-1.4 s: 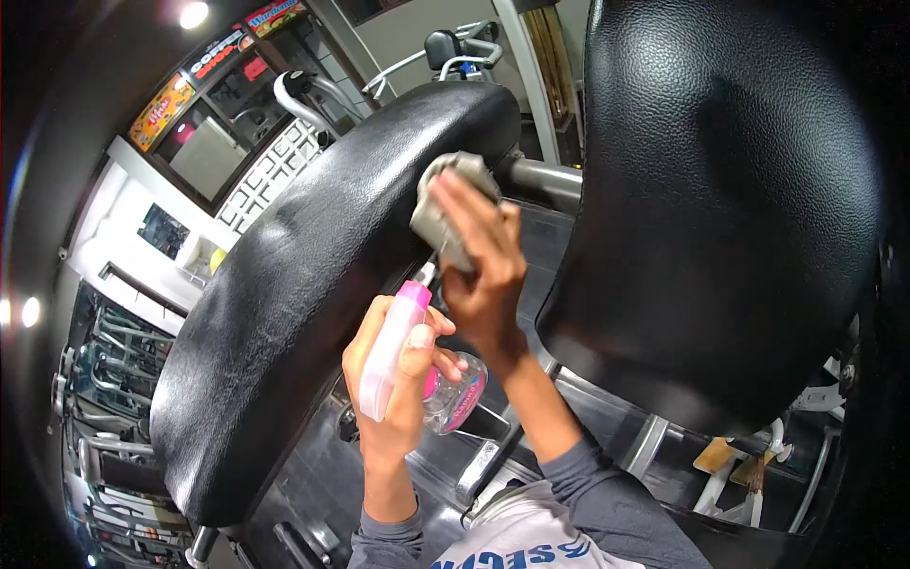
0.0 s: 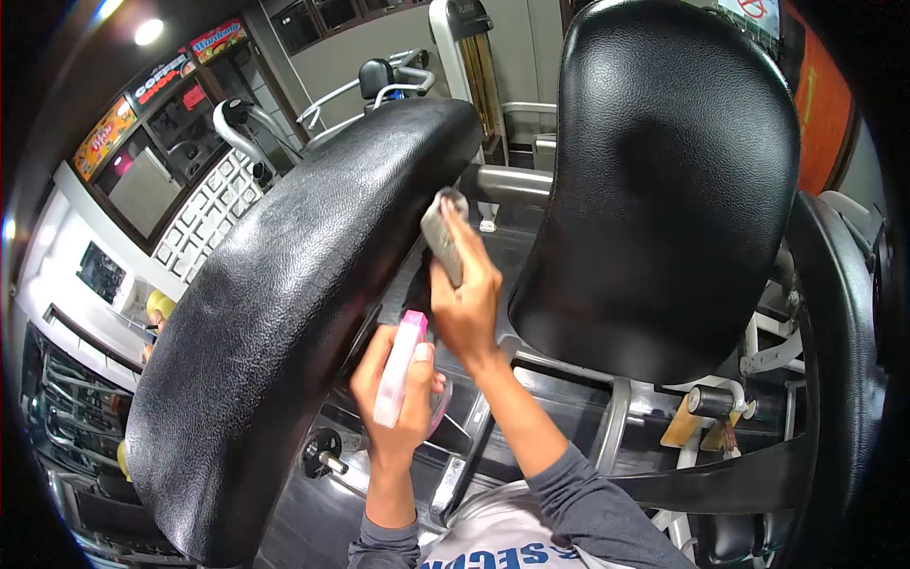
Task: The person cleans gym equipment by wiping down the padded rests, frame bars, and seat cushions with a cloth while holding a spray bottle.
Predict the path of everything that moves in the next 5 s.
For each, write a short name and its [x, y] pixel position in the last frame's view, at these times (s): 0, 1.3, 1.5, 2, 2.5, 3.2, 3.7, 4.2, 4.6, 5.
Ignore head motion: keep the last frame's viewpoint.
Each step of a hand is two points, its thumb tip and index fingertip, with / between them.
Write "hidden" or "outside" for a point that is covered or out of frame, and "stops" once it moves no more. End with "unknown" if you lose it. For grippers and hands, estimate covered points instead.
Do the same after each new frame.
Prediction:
clear spray bottle with pink nozzle: [412, 381] [417, 420] [408, 438] [387, 477] [336, 559] outside outside [355, 552] [365, 476] [365, 495]
grey cleaning cloth: [442, 235] [434, 248] [387, 322] [359, 378] [364, 374] [279, 545] [303, 510] [445, 411] [456, 388] [367, 366]
left hand: [425, 343]/[428, 342] [411, 378]/[413, 382] [393, 401]/[395, 395] [359, 455]/[370, 447] [309, 555]/[314, 532] outside outside [341, 529]/[353, 521] [353, 444]/[359, 439] [349, 465]/[358, 463]
right hand: [439, 258]/[449, 201] [434, 274]/[431, 226] [403, 338]/[380, 297] [374, 390]/[342, 367] [365, 408]/[334, 375] [297, 554]/[255, 560] [310, 527]/[278, 531] [438, 396]/[441, 368] [453, 384]/[453, 361] [379, 399]/[362, 361]

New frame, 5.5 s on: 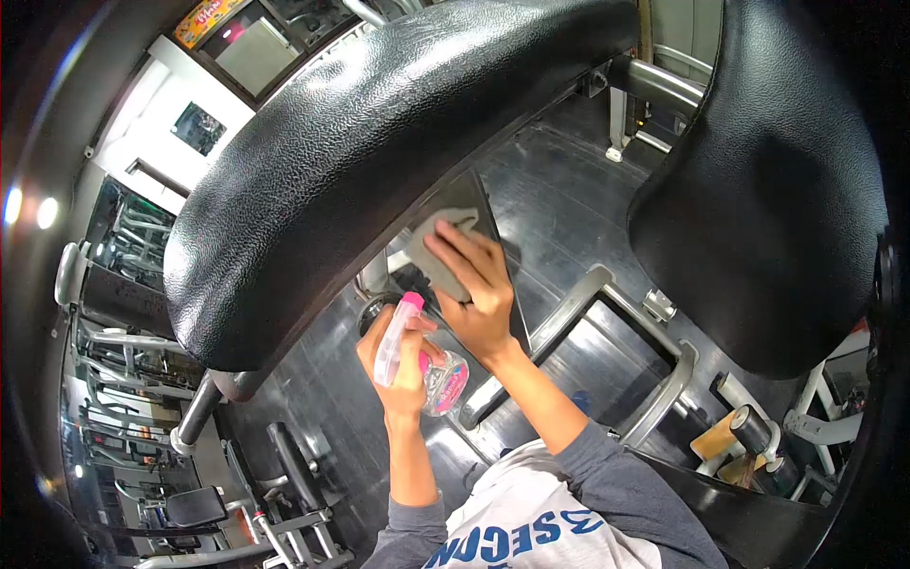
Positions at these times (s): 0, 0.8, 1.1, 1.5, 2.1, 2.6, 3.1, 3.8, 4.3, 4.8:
clear spray bottle with pink nozzle: [419, 363] [439, 353] [447, 356] [440, 359] [433, 365] [429, 368] [446, 369] [518, 286] [602, 155] [589, 149]
grey cleaning cloth: [441, 250] [501, 285] [478, 235] [490, 289] [492, 332] [497, 352] [501, 330] [651, 241] [697, 48] [626, 65]
left hand: [412, 321]/[425, 326] [427, 316]/[442, 321] [433, 320]/[447, 321] [431, 325]/[444, 328] [435, 335]/[445, 345] [432, 341]/[441, 350] [453, 348]/[457, 358] [536, 255]/[543, 268] [630, 123]/[626, 145] [611, 130]/[608, 143]
right hand: [450, 280]/[439, 239] [500, 286]/[503, 255] [469, 264]/[471, 219] [488, 293]/[500, 256] [505, 319]/[523, 296] [504, 339]/[518, 328] [503, 331]/[522, 310] [645, 254]/[651, 203] [735, 91]/[692, 31] [649, 86]/[647, 78]

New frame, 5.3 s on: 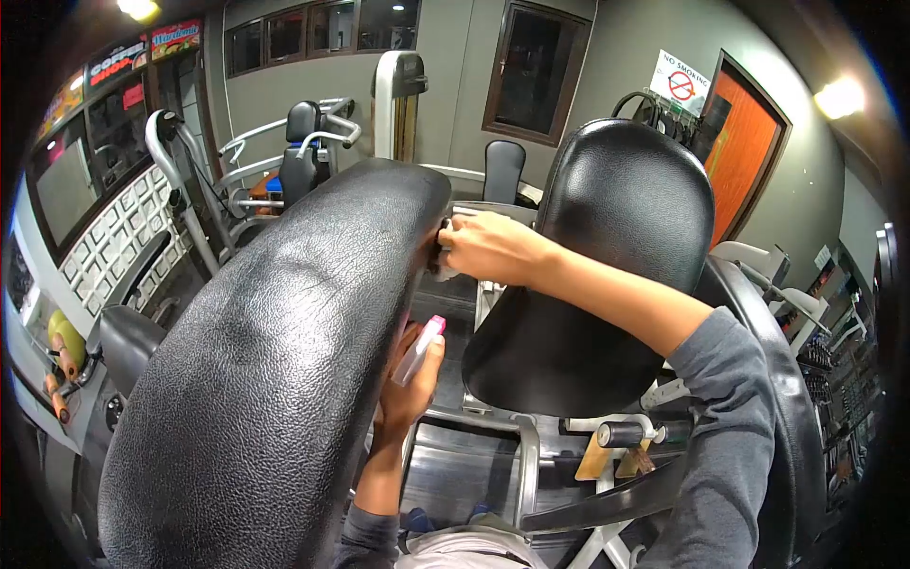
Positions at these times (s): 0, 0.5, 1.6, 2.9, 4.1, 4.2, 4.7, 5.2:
clear spray bottle with pink nozzle: [415, 357] [427, 364] [472, 350] [506, 343] [490, 313] [484, 314] [487, 312] [526, 287]
grey cleaning cloth: [446, 250] [463, 238] [638, 255] [612, 154] [524, 223] [523, 239] [612, 134] [671, 161]
left hand: [436, 338]/[435, 347] [445, 341]/[445, 345] [505, 298]/[500, 322] [534, 285]/[543, 279] [502, 252]/[518, 265] [496, 253]/[513, 265] [513, 260]/[523, 280] [564, 224]/[572, 238]
right hand: [466, 266]/[467, 258] [477, 268]/[480, 263] [634, 260]/[618, 214] [628, 183]/[603, 144] [555, 212]/[548, 202] [555, 216]/[549, 206] [611, 117]/[592, 104] [678, 171]/[657, 134]

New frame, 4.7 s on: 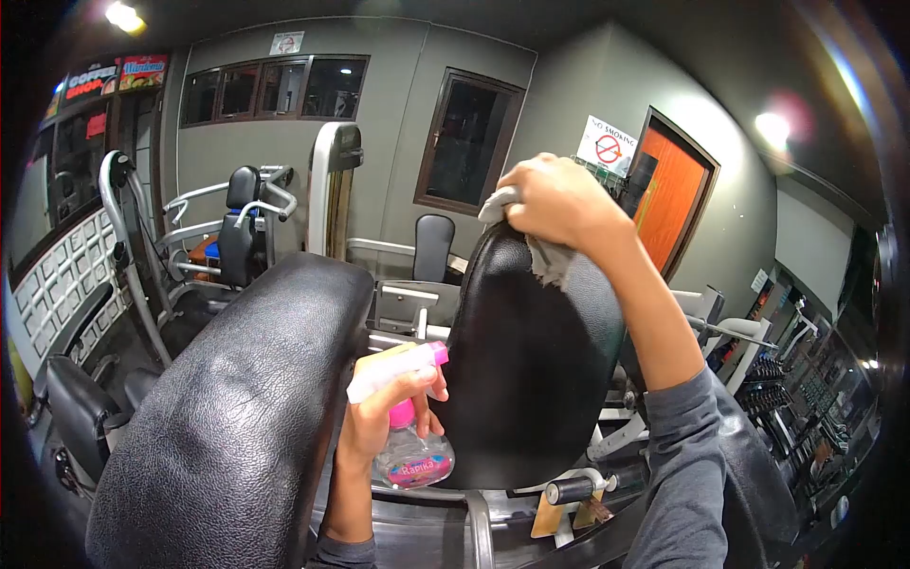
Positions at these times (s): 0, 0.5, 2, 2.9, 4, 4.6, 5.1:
clear spray bottle with pink nozzle: [405, 420] [439, 396] [523, 361] [534, 369] [575, 394] [546, 415] [493, 434]
grey cleaning cloth: [526, 230] [585, 252] [624, 289] [638, 340] [619, 389] [597, 395] [586, 387]
left hand: [426, 373]/[438, 387] [472, 337]/[483, 345] [556, 298]/[556, 312] [563, 307]/[559, 321] [592, 345]/[585, 355] [555, 364]/[552, 375] [504, 399]/[508, 380]
right hand: [525, 215]/[508, 200] [592, 260]/[571, 227] [614, 298]/[617, 268] [632, 329]/[641, 305] [609, 388]/[622, 361] [593, 410]/[599, 376] [588, 393]/[585, 365]

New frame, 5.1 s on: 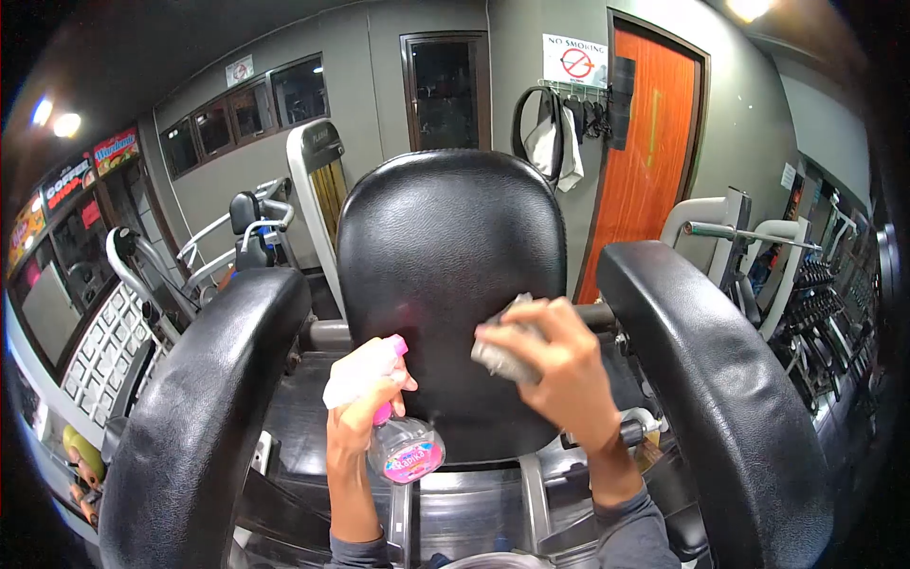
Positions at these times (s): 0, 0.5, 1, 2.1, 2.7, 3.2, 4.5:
clear spray bottle with pink nozzle: [390, 415] [357, 441] [320, 466] [314, 487] [332, 496] [396, 489] [479, 479]
grey cleaning cloth: [506, 349] [469, 340] [375, 319] [373, 422] [434, 352] [475, 392] [579, 360]
left hand: [393, 376]/[406, 352] [363, 404]/[382, 393] [325, 430]/[340, 434] [318, 456]/[327, 459] [343, 468]/[352, 470] [410, 456]/[417, 454] [491, 449]/[495, 451]
right hand: [521, 354]/[490, 323] [480, 341]/[465, 314] [390, 327]/[361, 306] [393, 425]/[385, 421] [453, 374]/[416, 356] [495, 412]/[468, 390] [568, 363]/[575, 342]

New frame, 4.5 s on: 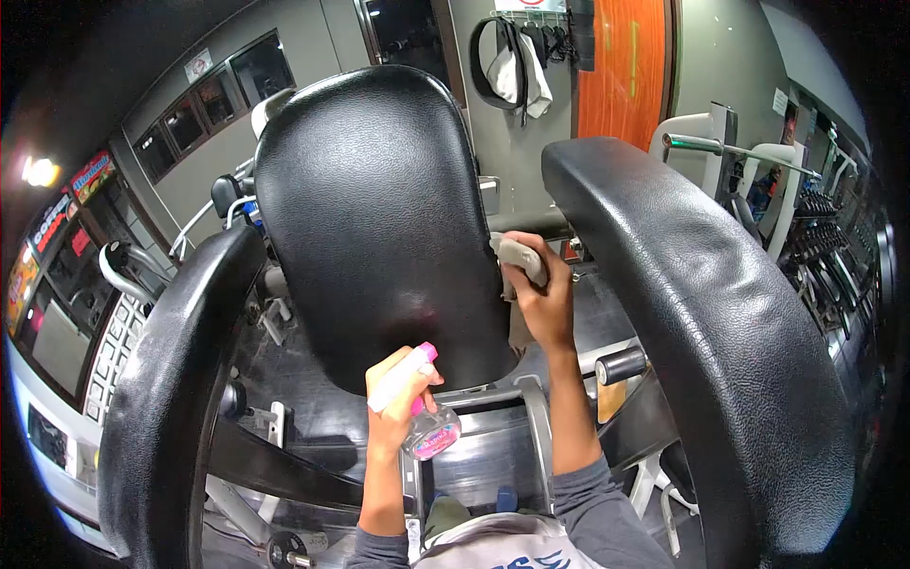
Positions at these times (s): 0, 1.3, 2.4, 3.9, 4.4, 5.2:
clear spray bottle with pink nozzle: [418, 405] [434, 411] [360, 440] [294, 478] stops
grey cleaning cloth: [518, 267] [501, 359] [454, 351] [322, 388] [334, 346] [340, 359]
left hand: [427, 371]/[435, 374] [442, 377]/[446, 385] [366, 411]/[375, 416] [301, 454]/[303, 457] stops
right hand: [506, 272]/[509, 247] [496, 370]/[491, 342] [444, 365]/[445, 335] [339, 392]/[322, 384] [324, 376]/[321, 365] [321, 383]/[325, 374]

